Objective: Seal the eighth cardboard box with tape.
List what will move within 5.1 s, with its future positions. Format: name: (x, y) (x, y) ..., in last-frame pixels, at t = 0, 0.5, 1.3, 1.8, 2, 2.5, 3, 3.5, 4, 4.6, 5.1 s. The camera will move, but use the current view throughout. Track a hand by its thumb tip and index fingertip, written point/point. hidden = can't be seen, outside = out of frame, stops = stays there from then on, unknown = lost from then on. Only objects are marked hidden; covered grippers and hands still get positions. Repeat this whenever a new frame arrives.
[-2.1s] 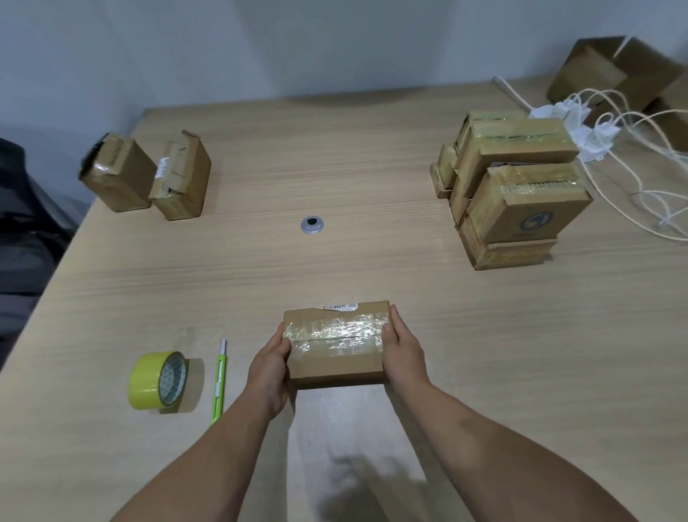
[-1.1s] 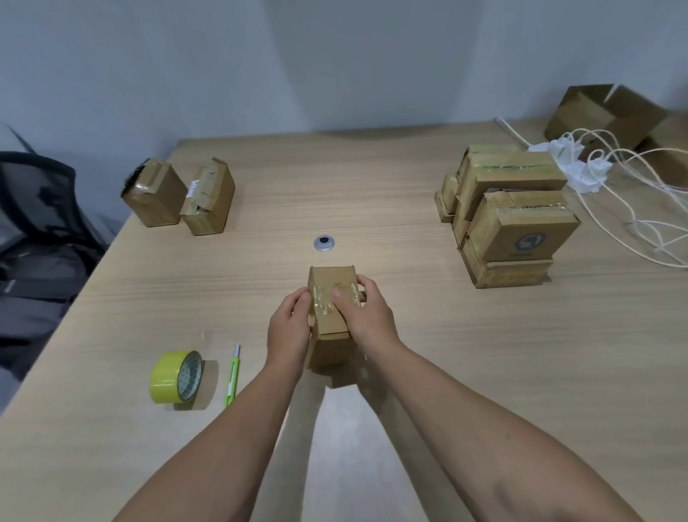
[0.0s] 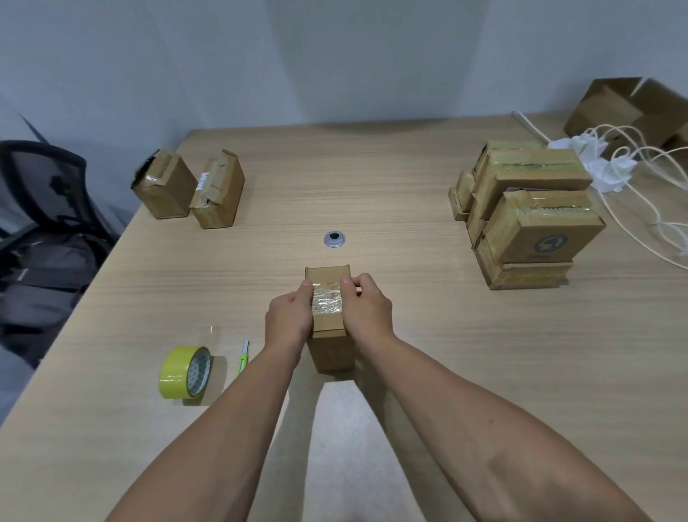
taped cardboard box with barcode label and red print: (329, 317) (328, 318) (329, 319) (324, 317) (328, 320) (341, 348) stops
left hand: (308, 279)/(322, 305) (310, 297)/(330, 296) (314, 324)/(336, 302) (298, 296)/(313, 299) (280, 310)/(296, 308) (286, 342)/(299, 333) (332, 340)/(311, 332) (299, 343)/(299, 328) (294, 343)/(303, 330) (298, 332)/(301, 338) (288, 336)/(302, 336)
right hand: (345, 277)/(343, 291) (349, 286)/(339, 278) (350, 310)/(337, 281) (351, 296)/(343, 281) (383, 301)/(386, 287) (374, 324)/(386, 323) (349, 339)/(394, 322) (374, 336)/(390, 321) (392, 336)/(389, 322) (390, 325)/(386, 323) (401, 332)/(387, 324)

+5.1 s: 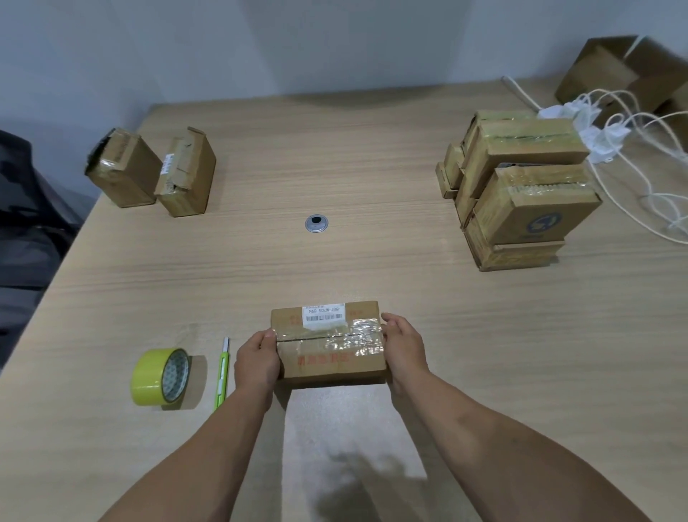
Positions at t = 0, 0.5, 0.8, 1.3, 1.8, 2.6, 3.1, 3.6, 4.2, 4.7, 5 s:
taped cardboard box with barcode label and red print: (329, 343) (330, 329) (328, 313) (317, 319) (316, 317) (313, 316) (283, 315) (277, 315) (280, 325) (315, 350) (330, 363)
left hand: (270, 333)/(286, 331) (276, 328)/(287, 319) (283, 295)/(285, 281) (296, 288)/(297, 281) (280, 288)/(298, 282) (288, 284)/(291, 275) (255, 290)/(267, 285) (233, 298)/(248, 290) (217, 314)/(222, 306) (251, 340)/(268, 338) (267, 359)/(279, 377)
right hand: (390, 322)/(375, 314) (382, 299)/(360, 303) (356, 274)/(335, 282) (328, 282)/(321, 278) (338, 278)/(332, 296) (323, 271)/(318, 269) (301, 280)/(314, 262) (312, 302)/(328, 282) (333, 315)/(320, 315) (371, 330)/(356, 331) (387, 336)/(371, 336)

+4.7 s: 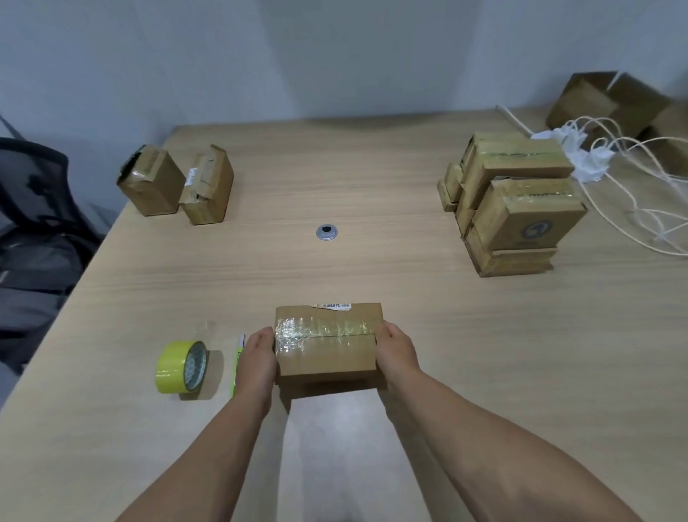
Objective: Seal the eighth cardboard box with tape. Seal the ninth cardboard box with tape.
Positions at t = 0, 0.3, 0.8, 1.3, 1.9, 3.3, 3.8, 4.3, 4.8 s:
taped cardboard box with barcode label and red print: (328, 342) (341, 353) (336, 348) (372, 343) (484, 329) (513, 294) (524, 291) stops
left hand: (270, 331)/(284, 331) (283, 350)/(295, 368) (280, 338)/(288, 341) (319, 327)/(329, 333) (453, 320)/(461, 333) (497, 280)/(491, 284) (479, 312)/(465, 310) (351, 380)/(341, 375) (246, 436)/(251, 431)
right hand: (380, 325)/(365, 326) (395, 330)/(380, 331) (389, 331)/(379, 331) (429, 335)/(421, 337) (554, 316)/(532, 324) (580, 285)/(585, 282) (558, 324)/(548, 334) (433, 349)/(425, 361) (330, 399)/(330, 420)

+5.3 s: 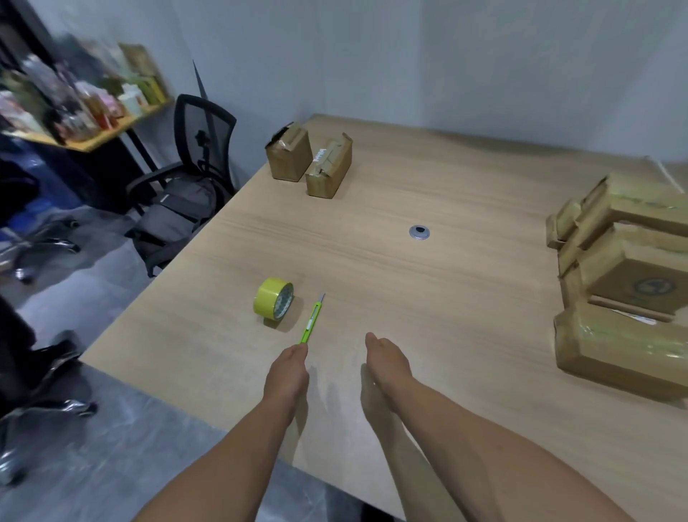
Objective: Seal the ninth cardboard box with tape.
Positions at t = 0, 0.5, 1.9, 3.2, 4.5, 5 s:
long narrow cardboard box with white label: (329, 167) (329, 167) (329, 167) (348, 193) (370, 304) (370, 299)
left hand: (300, 345)/(306, 350) (319, 304)/(323, 311) (297, 189)/(298, 195) (322, 188)/(332, 202) (327, 299)/(335, 311) (322, 299)/(322, 311)
right hand: (375, 334)/(368, 350) (380, 302)/(371, 317) (338, 201)/(331, 211) (351, 200)/(346, 206) (379, 319)/(374, 327) (414, 266)/(423, 257)

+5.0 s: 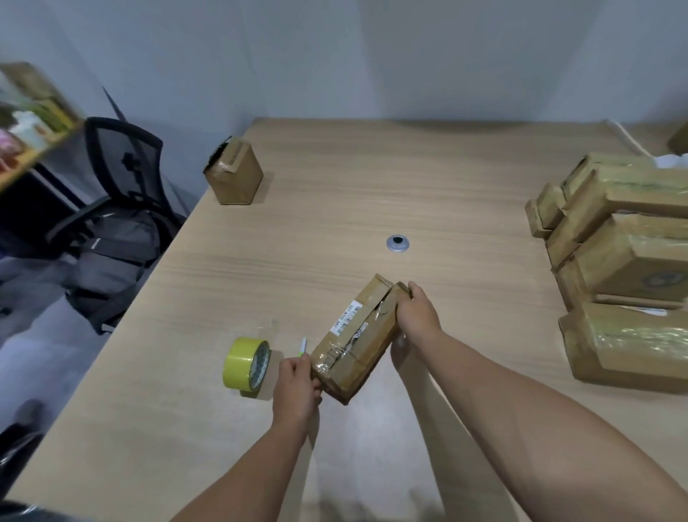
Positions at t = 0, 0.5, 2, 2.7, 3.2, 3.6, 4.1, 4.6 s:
long narrow cardboard box with white label: (359, 338) (377, 335) (389, 352) (389, 348) (389, 348) (389, 348) (389, 348) (383, 352)
yellow-green tape roll: (246, 364) (246, 364) (246, 364) (246, 364) (250, 364) (247, 369) (249, 341) (293, 335)
left hand: (305, 356)/(308, 372) (321, 317)/(325, 327) (254, 320)/(254, 311) (237, 324)/(244, 340) (250, 337)/(245, 338) (258, 340)/(259, 335) (260, 308)/(264, 306) (317, 299)/(320, 303)
right hand: (404, 297)/(411, 281) (441, 323)/(438, 328) (334, 334)/(324, 338) (276, 335)/(272, 345) (268, 340)/(268, 341) (261, 340)/(255, 334) (281, 311)/(285, 290) (380, 320)/(374, 305)

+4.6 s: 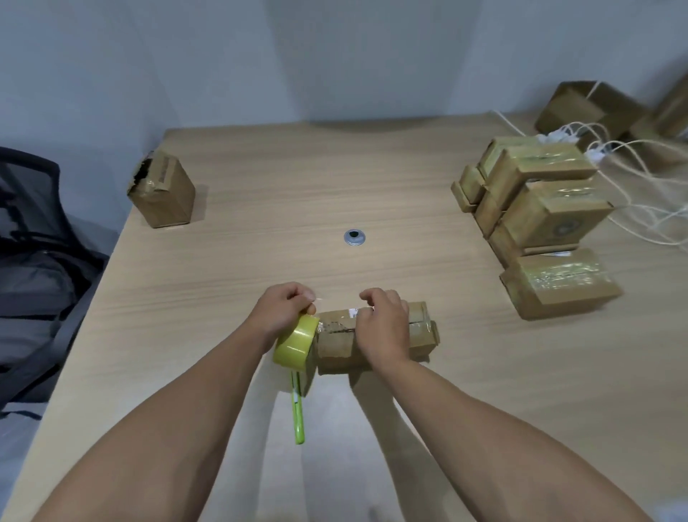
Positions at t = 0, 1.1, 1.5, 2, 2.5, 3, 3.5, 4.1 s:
long narrow cardboard box with white label: (376, 338) (394, 341) (404, 343) (404, 343) (404, 343) (397, 344) (395, 340) (386, 339)
yellow-green tape roll: (296, 342) (378, 333) (387, 331) (386, 331) (388, 331) (389, 331) (390, 333) (399, 324)
left hand: (307, 302)/(313, 305) (422, 309)/(425, 315) (431, 308)/(427, 319) (430, 305)/(423, 315) (427, 306)/(423, 316) (432, 300)/(425, 313) (432, 291)/(410, 299) (413, 303)/(396, 325)
right hand: (372, 307)/(361, 296) (428, 318)/(430, 315) (441, 304)/(431, 313) (441, 305)/(433, 313) (432, 306)/(432, 302) (431, 314)/(422, 305) (434, 310)/(423, 308) (431, 306)/(426, 309)

